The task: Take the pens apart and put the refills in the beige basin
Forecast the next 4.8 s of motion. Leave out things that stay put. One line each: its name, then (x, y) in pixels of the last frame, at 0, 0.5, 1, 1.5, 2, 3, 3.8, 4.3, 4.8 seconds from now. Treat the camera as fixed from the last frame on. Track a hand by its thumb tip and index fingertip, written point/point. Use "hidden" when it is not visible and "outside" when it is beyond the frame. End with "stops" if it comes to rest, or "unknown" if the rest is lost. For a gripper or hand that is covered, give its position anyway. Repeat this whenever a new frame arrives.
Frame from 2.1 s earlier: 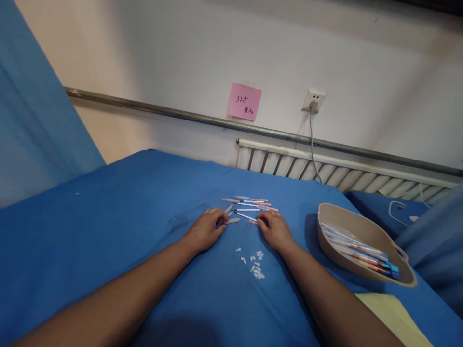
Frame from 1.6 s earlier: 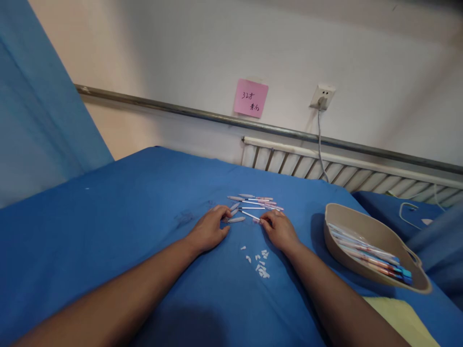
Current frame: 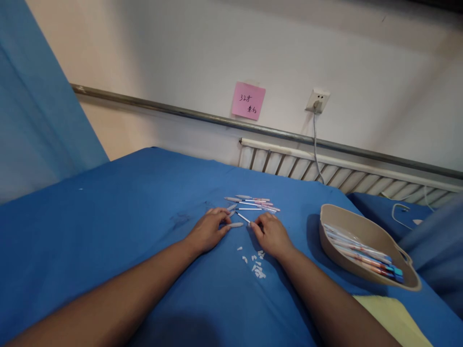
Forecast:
translucent grey pen grip: (236, 225) (235, 219) (236, 215) (238, 218) (238, 218) (237, 212) (239, 219) (238, 225) (237, 216)
white pen refill with dark tip: (245, 219) (248, 219) (252, 219) (255, 221) (260, 221) (258, 213) (251, 220) (245, 225) (247, 211)
pink patterned pen barrel: (253, 227) (259, 243) stops
left hand: (230, 227)/(232, 226) (230, 219)/(232, 220) (232, 219)/(234, 216) (232, 221)/(234, 216) (234, 219)/(235, 217) (231, 215)/(231, 212) (236, 222)/(236, 220) (237, 229)/(239, 228) (237, 221)/(237, 221)
right hand: (254, 224)/(255, 227) (258, 225)/(254, 222) (262, 226)/(259, 225) (265, 228)/(261, 226) (275, 227)/(270, 226) (269, 213)/(270, 219) (260, 218)/(261, 226) (252, 223)/(252, 235) (261, 227)/(261, 227)

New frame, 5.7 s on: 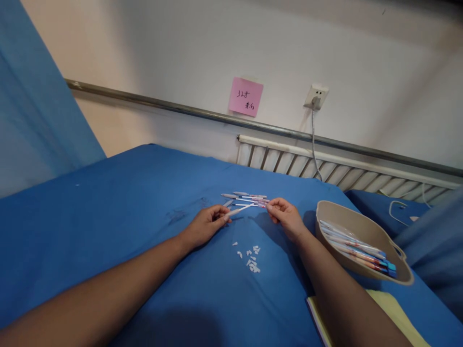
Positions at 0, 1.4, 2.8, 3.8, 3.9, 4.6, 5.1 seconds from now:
translucent grey pen grip: (234, 212) (236, 220) (236, 225) stops
white pen refill with dark tip: (245, 207) (244, 219) hidden hidden hidden hidden hidden
pink patterned pen barrel: (265, 204) (258, 218) (251, 228) stops
left hand: (232, 218)/(232, 217) (232, 223)/(235, 223) (236, 226)/(235, 227) (236, 228)/(235, 226) (236, 228)/(234, 225) (236, 230)/(235, 225) (236, 219)/(232, 225)
right hand: (268, 207)/(268, 207) (255, 218)/(258, 219) (244, 229)/(243, 231) (244, 229)/(245, 230) (244, 229)/(245, 231) (241, 230)/(242, 232) (241, 231)/(241, 230)

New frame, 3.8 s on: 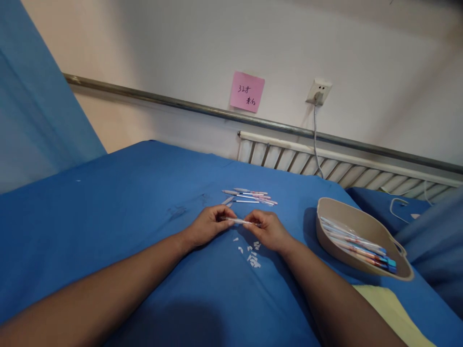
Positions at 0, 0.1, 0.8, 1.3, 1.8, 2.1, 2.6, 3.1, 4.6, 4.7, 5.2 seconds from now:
left hand: (237, 223)/(235, 221) (237, 224)/(235, 221) (237, 226)/(235, 221) (237, 215)/(233, 220) (238, 223)/(235, 218) (237, 216)/(234, 220) (236, 225)/(237, 216) (237, 225)/(237, 217) (230, 210)/(231, 206) (223, 202)/(223, 198) (223, 209)/(224, 206)
right hand: (245, 225)/(245, 226) (245, 225)/(245, 227) (242, 226)/(242, 227) (242, 226)/(241, 226) (241, 229)/(240, 226) (241, 228)/(240, 226) (241, 230)/(240, 228) (240, 231)/(241, 231) (336, 210)/(332, 209) (317, 202)/(314, 201) (248, 207)/(245, 200)

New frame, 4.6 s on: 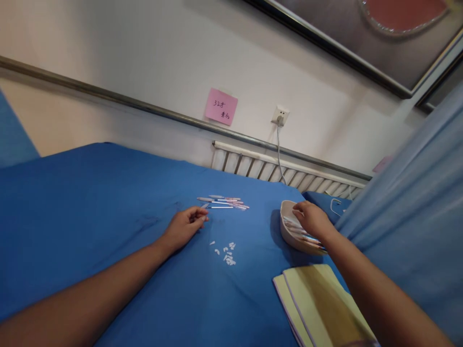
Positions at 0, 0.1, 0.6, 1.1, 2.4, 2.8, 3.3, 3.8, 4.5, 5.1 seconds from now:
translucent grey pen grip: (204, 212) (204, 212) (201, 216) (203, 221) (207, 218) (208, 219) (208, 219) (212, 227) (212, 237) (211, 225)
white pen refill with dark tip: (221, 207) (221, 207) (219, 209) (224, 218) (225, 221) (225, 221) (223, 222) (221, 228) (226, 236) (223, 221)
left hand: (207, 218)/(208, 214) (200, 211)/(200, 208) (200, 218)/(200, 215) (199, 225)/(202, 223) (206, 220)/(204, 211) (207, 219)/(204, 212) (208, 220)/(204, 213) (214, 229)/(212, 221) (219, 240)/(224, 238) (217, 228)/(216, 227)
right hand: (294, 212)/(292, 211) (281, 206)/(278, 205) (223, 214)/(221, 209) (232, 223)/(228, 221) (232, 223)/(230, 227) (232, 222)/(229, 227) (231, 223)/(228, 227) (224, 225)/(222, 225) (236, 214)/(222, 218) (239, 220)/(236, 216)

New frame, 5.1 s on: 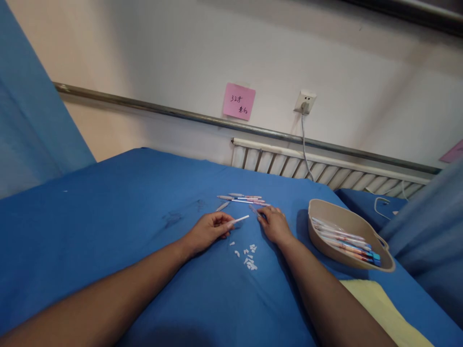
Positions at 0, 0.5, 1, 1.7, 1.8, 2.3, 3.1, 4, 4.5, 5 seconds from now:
translucent grey pen grip: (231, 223) (231, 223) (228, 218) (225, 222) (226, 225) (225, 228) (231, 222) (233, 223) (231, 223) (249, 210)
white pen refill with dark tip: (242, 219) (242, 220) (237, 214) (238, 220) (239, 223) (236, 228) hidden hidden hidden hidden
pink patterned pen barrel: (255, 211) (252, 220) (248, 224) (253, 219) (253, 221) (247, 227) (247, 223) (248, 224) (248, 225) (267, 218)
left hand: (236, 226)/(235, 225) (237, 226)/(236, 225) (232, 220)/(231, 220) (230, 226)/(233, 225) (230, 228)/(234, 227) (232, 231)/(235, 230) (230, 217)/(228, 215) (232, 222)/(229, 224) (232, 225)/(231, 223) (229, 214)/(230, 209)
right hand: (260, 218)/(257, 213) (253, 224)/(251, 221) (251, 224)/(248, 221) (253, 221)/(247, 219) (251, 223)/(245, 222) (245, 229)/(241, 227) (246, 225)/(242, 224) (246, 225)/(243, 224) (245, 227)/(242, 225) (268, 220)/(265, 219)

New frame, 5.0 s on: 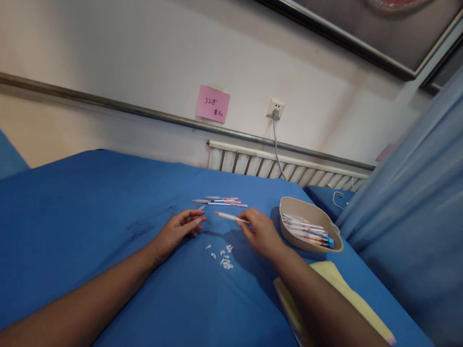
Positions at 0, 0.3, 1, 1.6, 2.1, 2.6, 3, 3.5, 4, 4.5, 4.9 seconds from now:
translucent grey pen grip: (224, 215) (292, 218) hidden hidden hidden hidden hidden hidden hidden hidden hidden
pink patterned pen barrel: (242, 221) (309, 223) hidden hidden hidden hidden hidden hidden hidden hidden hidden
translucent grey pen grip: (201, 208) (201, 208) (197, 210) (193, 224) (196, 226) (200, 222) (201, 221) (202, 226) (204, 238) (207, 230) (199, 223)
white pen refill with dark tip: (220, 203) (220, 203) (220, 203) (212, 213) (217, 223) (219, 222) (222, 222) (219, 226) (219, 236) (218, 224) (212, 217)
pink patterned pen barrel: (239, 204) (239, 204) (239, 204) (239, 204) (239, 204) (239, 204) (239, 204) (239, 204) (239, 204) (239, 212) (230, 220)
left hand: (204, 220)/(205, 215) (206, 224)/(206, 221) (195, 222)/(201, 213) (196, 225)/(194, 224) (201, 227)/(201, 226) (202, 223)/(201, 223) (202, 223)/(199, 222) (206, 229)/(204, 228) (212, 241)/(214, 240) (212, 234)/(211, 234) (207, 226)/(206, 226)
right hand: (242, 223)/(239, 222) (310, 223)/(310, 226) (253, 224)/(249, 220) (224, 215)/(220, 215) (225, 232)/(222, 234) (228, 223)/(228, 227) (230, 222)/(231, 225) (228, 223)/(227, 226) (228, 223)/(222, 216) (241, 218)/(240, 212) (234, 221)/(233, 219)

